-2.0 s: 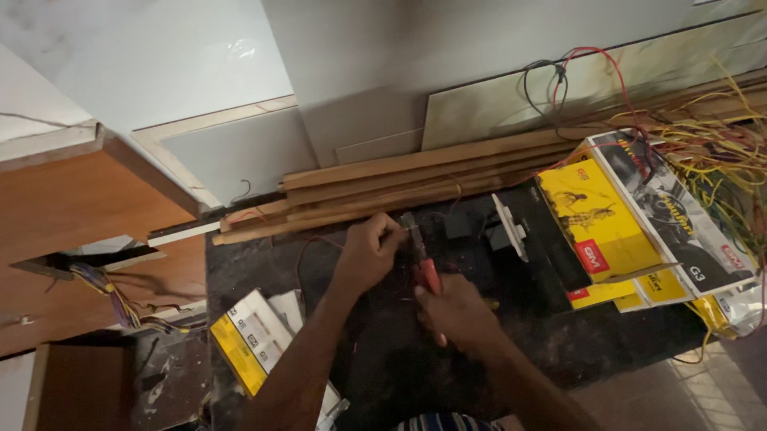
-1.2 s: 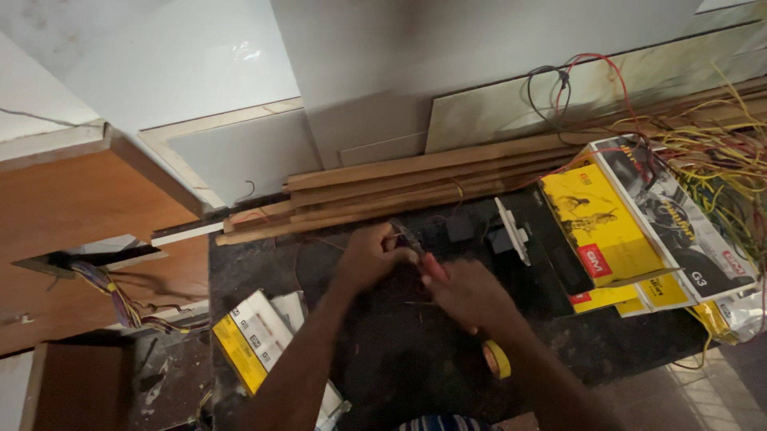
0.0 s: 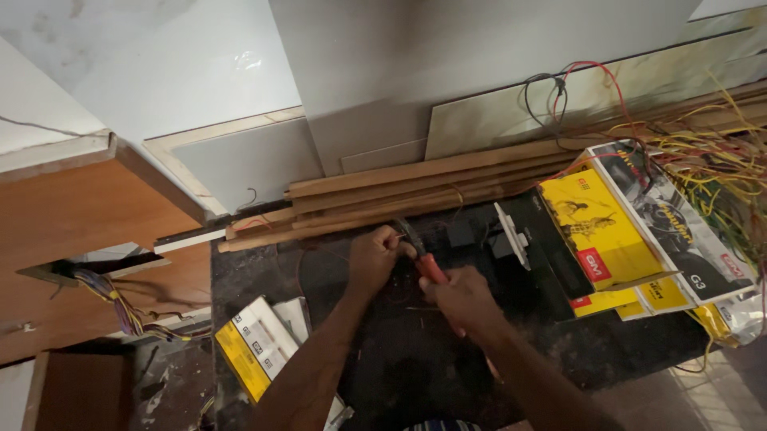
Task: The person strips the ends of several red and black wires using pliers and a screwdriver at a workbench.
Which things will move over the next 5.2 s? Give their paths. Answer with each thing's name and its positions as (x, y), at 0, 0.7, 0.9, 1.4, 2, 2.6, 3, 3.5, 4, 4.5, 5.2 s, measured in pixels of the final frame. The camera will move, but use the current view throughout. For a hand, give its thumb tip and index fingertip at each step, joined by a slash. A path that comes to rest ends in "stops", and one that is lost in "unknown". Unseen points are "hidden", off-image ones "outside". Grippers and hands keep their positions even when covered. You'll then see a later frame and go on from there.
red-handled pliers: (431, 268) (427, 312) (415, 349) (398, 364) (408, 357) stops
red wire: (321, 245) (308, 250) (302, 252) (307, 252) (318, 253) stops
left hand: (405, 241)/(387, 248) (370, 255)/(363, 222) (355, 232)/(369, 229) (376, 233)/(381, 235) (384, 242)/(390, 246) (397, 249)/(399, 249) (399, 256)/(402, 255) (395, 259)/(396, 259) (395, 257)/(394, 258) (396, 260)/(398, 260) (404, 260)/(405, 262)
right hand: (426, 285)/(435, 300) (430, 343)/(429, 323) (432, 378)/(420, 334) (409, 381)/(403, 347) (401, 257)/(403, 239) (413, 259)/(418, 249) (413, 263)/(415, 259) (413, 259)/(411, 266) (418, 271)/(409, 256) (413, 258)/(414, 264) (420, 278)/(417, 266)

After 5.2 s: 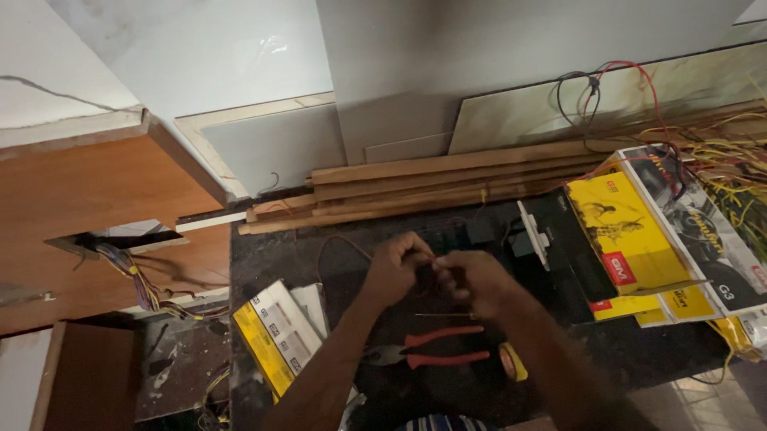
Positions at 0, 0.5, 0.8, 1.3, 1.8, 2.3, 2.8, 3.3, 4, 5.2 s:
yellow-handled screwdriver: (460, 315) (460, 315) (460, 315) (460, 315) (460, 315) (460, 315) (460, 315) (460, 315) (460, 315) (497, 248)
left hand: (425, 255)/(425, 256) (424, 256)/(425, 257) (426, 257)/(426, 257) (425, 256)/(424, 258) (424, 254)/(425, 258) (425, 257)/(426, 258) (422, 253)/(422, 248) (421, 244)/(420, 240) (427, 247)/(421, 247) (426, 240)/(422, 239)
right hand: (439, 273)/(437, 261) (447, 275)/(442, 263) (441, 260)/(440, 268) (446, 275)/(445, 266) (438, 266)/(442, 266) (443, 269)/(447, 258) (443, 255)/(443, 259) (443, 242)/(441, 254) (468, 306)/(463, 297) (494, 256)/(501, 249)

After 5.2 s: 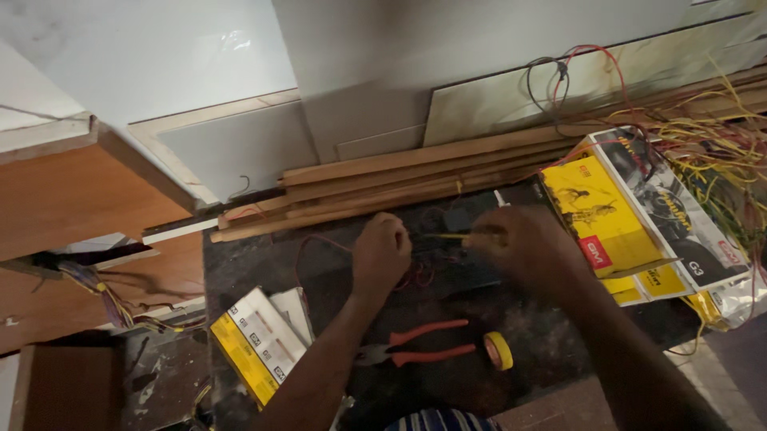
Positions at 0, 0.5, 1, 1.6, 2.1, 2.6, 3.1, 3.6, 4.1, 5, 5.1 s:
yellow-handled screwdriver: (471, 237) (447, 211) (437, 209) (407, 212) (407, 215) (404, 218) (407, 218) (408, 218) hidden hidden hidden
right hand: (470, 245)/(477, 237) (444, 226)/(453, 216) (432, 207)/(456, 202) (420, 213)/(423, 194) (419, 207)/(416, 193) (420, 220)/(421, 206) (423, 211)/(424, 201) (422, 210)/(425, 202) (419, 216)/(421, 204) stops

